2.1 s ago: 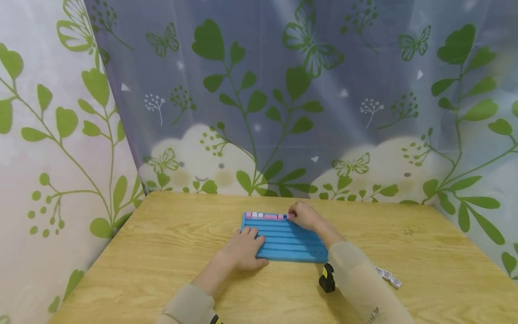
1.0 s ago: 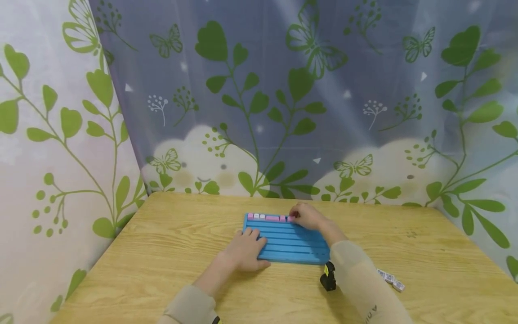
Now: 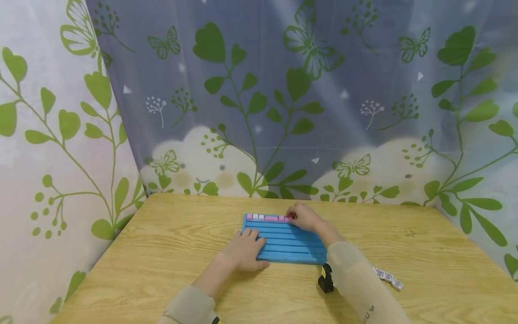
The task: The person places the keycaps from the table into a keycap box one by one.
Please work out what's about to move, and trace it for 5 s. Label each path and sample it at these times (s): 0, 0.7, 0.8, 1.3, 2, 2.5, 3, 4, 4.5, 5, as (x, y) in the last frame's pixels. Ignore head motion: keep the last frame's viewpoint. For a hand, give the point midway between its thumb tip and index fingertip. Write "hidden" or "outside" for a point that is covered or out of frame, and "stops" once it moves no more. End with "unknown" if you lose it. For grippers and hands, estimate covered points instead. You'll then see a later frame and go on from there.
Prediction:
white keycap: (380, 273) (380, 273) (380, 273) (380, 273) (380, 273) (380, 273) (378, 272) (364, 242) (355, 236) (341, 234)
right hand: (286, 216) (295, 211) (299, 208) (330, 210) (360, 232) (367, 258) (372, 270) (353, 240) (343, 235) (332, 232)

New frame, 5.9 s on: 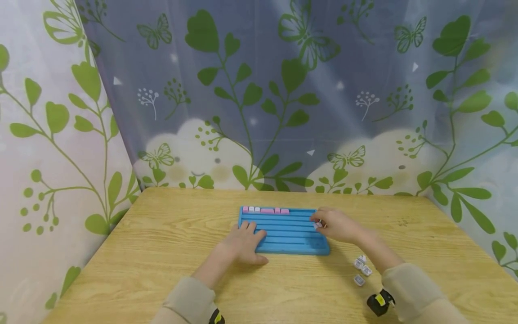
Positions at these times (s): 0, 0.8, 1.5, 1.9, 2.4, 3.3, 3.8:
white keycap: (318, 225) (312, 222) (304, 212) (299, 209) (295, 210) stops
right hand: (311, 222) (306, 222) (300, 209) (296, 206) (292, 207) stops

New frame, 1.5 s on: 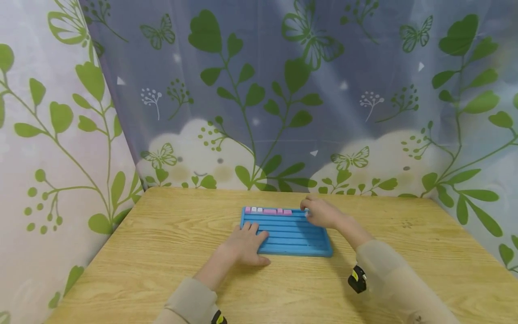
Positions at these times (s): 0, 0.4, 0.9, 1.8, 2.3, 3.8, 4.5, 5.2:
white keycap: (307, 213) (302, 210) (298, 211) stops
right hand: (302, 210) (299, 207) (294, 208) (293, 209) (291, 209) (292, 206) (334, 221) (372, 263)

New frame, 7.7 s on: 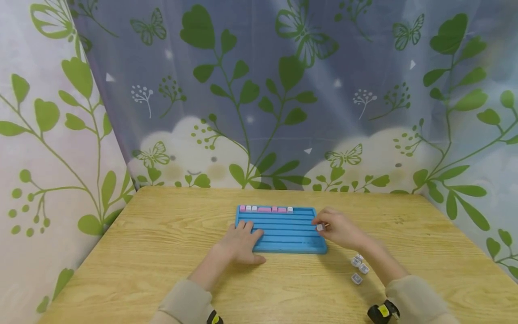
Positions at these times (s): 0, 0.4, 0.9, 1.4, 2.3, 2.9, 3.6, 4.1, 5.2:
white keycap: (320, 227) (318, 226) (313, 223) (308, 216) (298, 208) stops
right hand: (313, 226) (307, 226) (308, 220) (302, 215) (295, 205) (293, 207) (293, 207) (293, 207) (303, 205)

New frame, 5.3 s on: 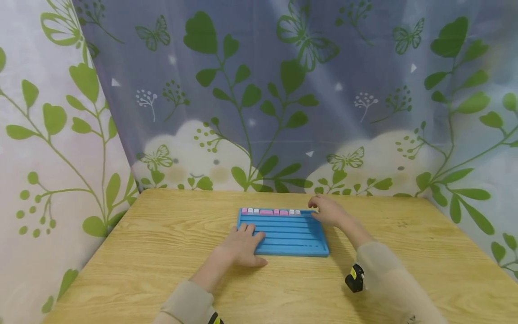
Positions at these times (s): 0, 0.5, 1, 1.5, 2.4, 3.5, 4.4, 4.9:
white keycap: (388, 272) (388, 272) (388, 272) (383, 269) (376, 250) (349, 240) (328, 230) (320, 229)
right hand: (307, 208) (330, 220) (361, 250) (375, 265) (365, 247) (341, 236) (321, 228) (314, 226)

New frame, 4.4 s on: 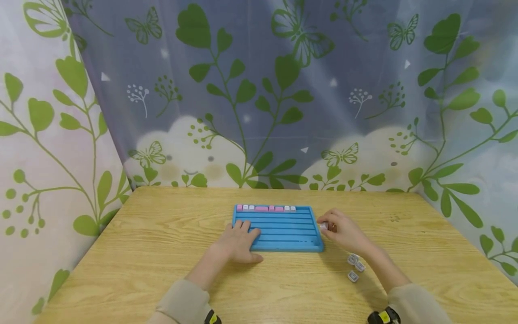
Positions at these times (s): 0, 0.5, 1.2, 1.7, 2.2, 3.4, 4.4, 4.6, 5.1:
white keycap: (323, 226) (316, 225) (310, 209) (309, 206) (308, 207) (300, 208) stops
right hand: (316, 224) (309, 222) (305, 205) (305, 204) (304, 205) (296, 207) (295, 207) (295, 207) (299, 202)

